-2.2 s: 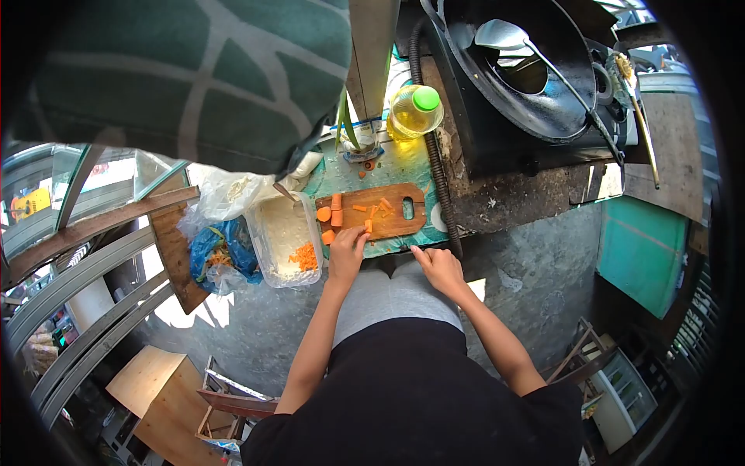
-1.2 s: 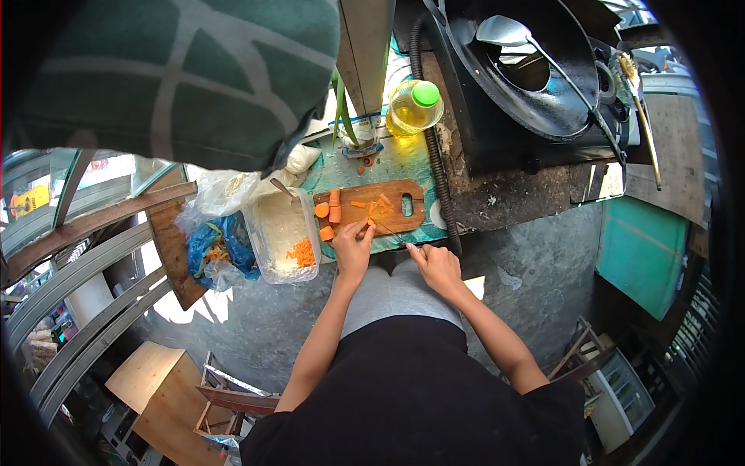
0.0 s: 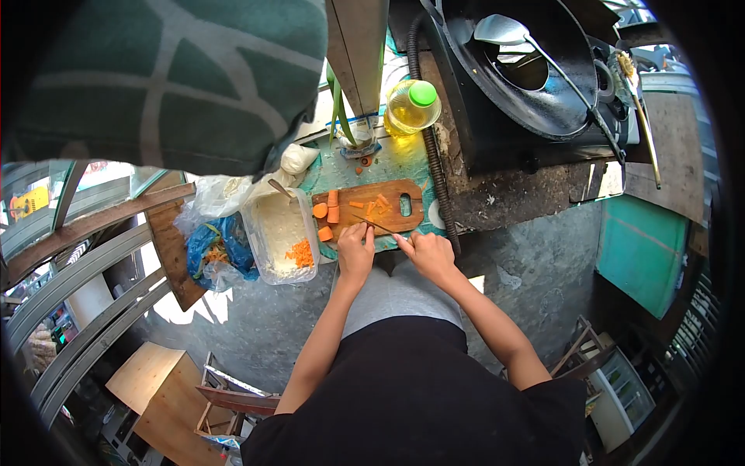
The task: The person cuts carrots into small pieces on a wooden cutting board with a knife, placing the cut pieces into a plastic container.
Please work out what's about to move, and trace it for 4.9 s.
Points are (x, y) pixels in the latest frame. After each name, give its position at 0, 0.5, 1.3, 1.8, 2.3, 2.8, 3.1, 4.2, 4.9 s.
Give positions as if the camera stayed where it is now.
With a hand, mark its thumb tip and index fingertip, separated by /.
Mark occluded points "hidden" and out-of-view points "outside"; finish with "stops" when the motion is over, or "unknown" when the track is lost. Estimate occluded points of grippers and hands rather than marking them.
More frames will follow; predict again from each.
small carrot chunk: (368, 226) (368, 223) (345, 227) (345, 227) hidden hidden hidden hidden hidden
slender carrot chunk: (333, 198) (333, 198) (333, 198) (350, 209) (368, 220) stops
left hand: (370, 229)/(366, 223) (372, 229)/(365, 220) (345, 230)/(335, 223) (343, 197)/(336, 187) (369, 225)/(366, 210) (368, 226)/(364, 217) (368, 224)/(365, 219) (368, 225)/(365, 216) (366, 227)/(360, 215)

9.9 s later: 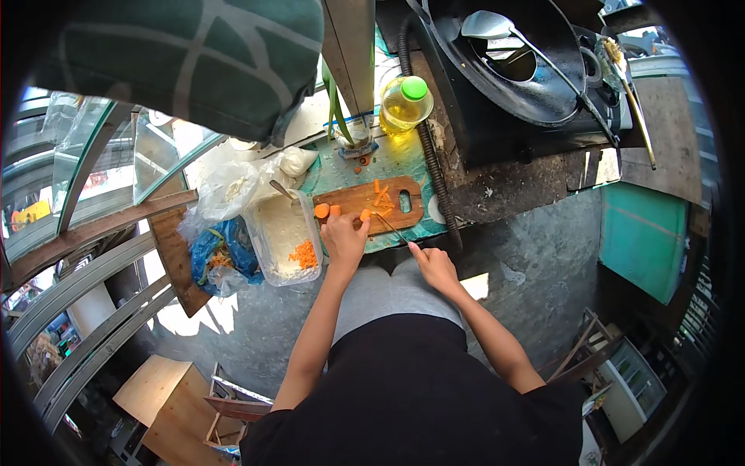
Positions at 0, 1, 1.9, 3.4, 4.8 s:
right hand: (411, 244)/(422, 267) (399, 243)/(409, 265) (398, 244)/(411, 261) (400, 241)/(413, 260) (402, 240)/(403, 268)

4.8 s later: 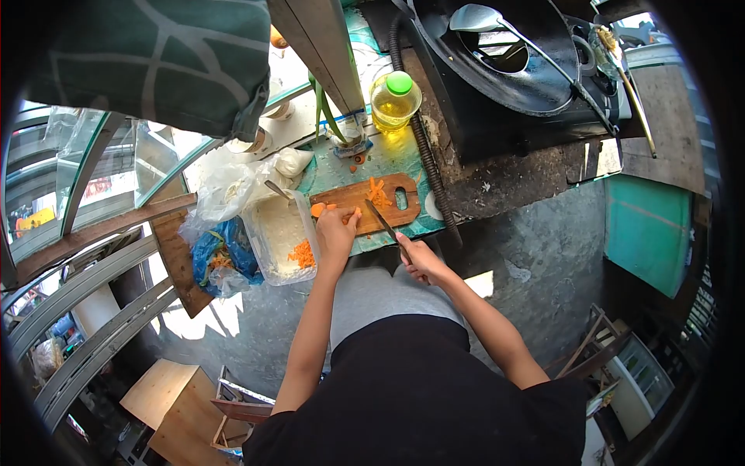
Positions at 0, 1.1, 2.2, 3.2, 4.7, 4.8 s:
right hand: (399, 237)/(401, 266) (388, 240)/(398, 261) (402, 237)/(416, 252) stops

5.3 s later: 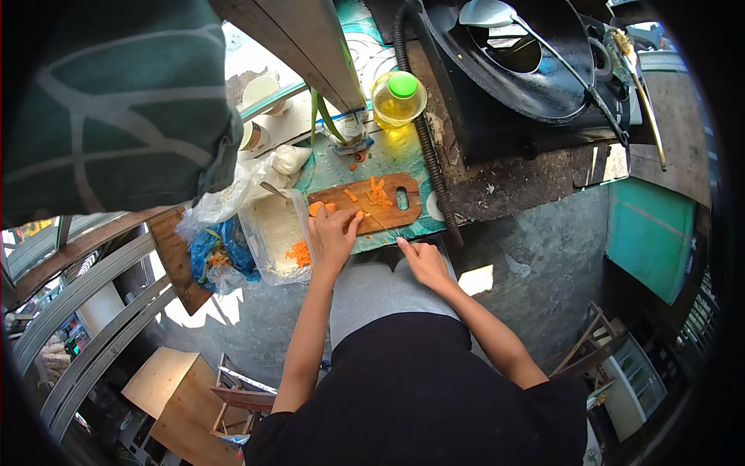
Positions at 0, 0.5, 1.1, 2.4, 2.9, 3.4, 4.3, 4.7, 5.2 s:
small kitchen knife: (388, 231) (385, 231) (385, 231) (387, 229) (387, 229) (381, 234) (382, 227) (392, 213) (413, 228)
left hand: (359, 218)/(353, 210) (357, 220)/(354, 213) (358, 218)/(354, 212) (358, 219)/(353, 213) (347, 222)/(343, 211) (356, 219)/(350, 214) (359, 226)/(351, 215) (359, 202)/(356, 193) (394, 222)/(384, 206)
right hand: (401, 239)/(412, 264) (396, 240)/(409, 259) (398, 239)/(412, 260) (402, 239)/(415, 259) (400, 239)/(413, 262) (394, 242)/(407, 267) (394, 234)/(409, 254) (402, 225)/(410, 250) (430, 249)/(444, 256)

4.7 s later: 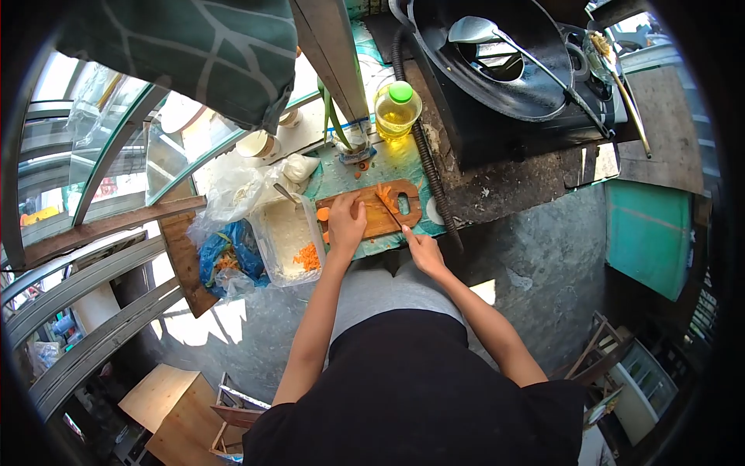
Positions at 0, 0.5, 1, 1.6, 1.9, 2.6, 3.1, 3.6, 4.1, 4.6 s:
small kitchen knife: (395, 217) (414, 227) (407, 223) (404, 217) (406, 215) (393, 229) (387, 219) (383, 222) (393, 218) (385, 221)
slender carrot chunk: (361, 224) (360, 225) (359, 225) hidden hidden (346, 206) (346, 206) (346, 206) hidden hidden
thick carrot chunk: (337, 214) (337, 214) (337, 214) (337, 214) (337, 215) (338, 216) (338, 217) (361, 218) stops
left hand: (364, 204)/(361, 197) (396, 222)/(387, 208) (362, 229)/(357, 213) (356, 230)/(357, 220) (347, 205)/(348, 196) (346, 221)/(337, 213) (347, 222)/(340, 212) (366, 222)/(358, 209) (349, 209)/(351, 208) (341, 222)/(340, 208)
right hand: (404, 227)/(413, 252) (431, 246)/(444, 254) (425, 238)/(438, 252) (423, 231)/(440, 245) (424, 229)/(438, 244) (410, 239)/(425, 250) (402, 230)/(414, 244) (393, 226)/(404, 243) (405, 225)/(415, 242) (400, 231)/(413, 248)

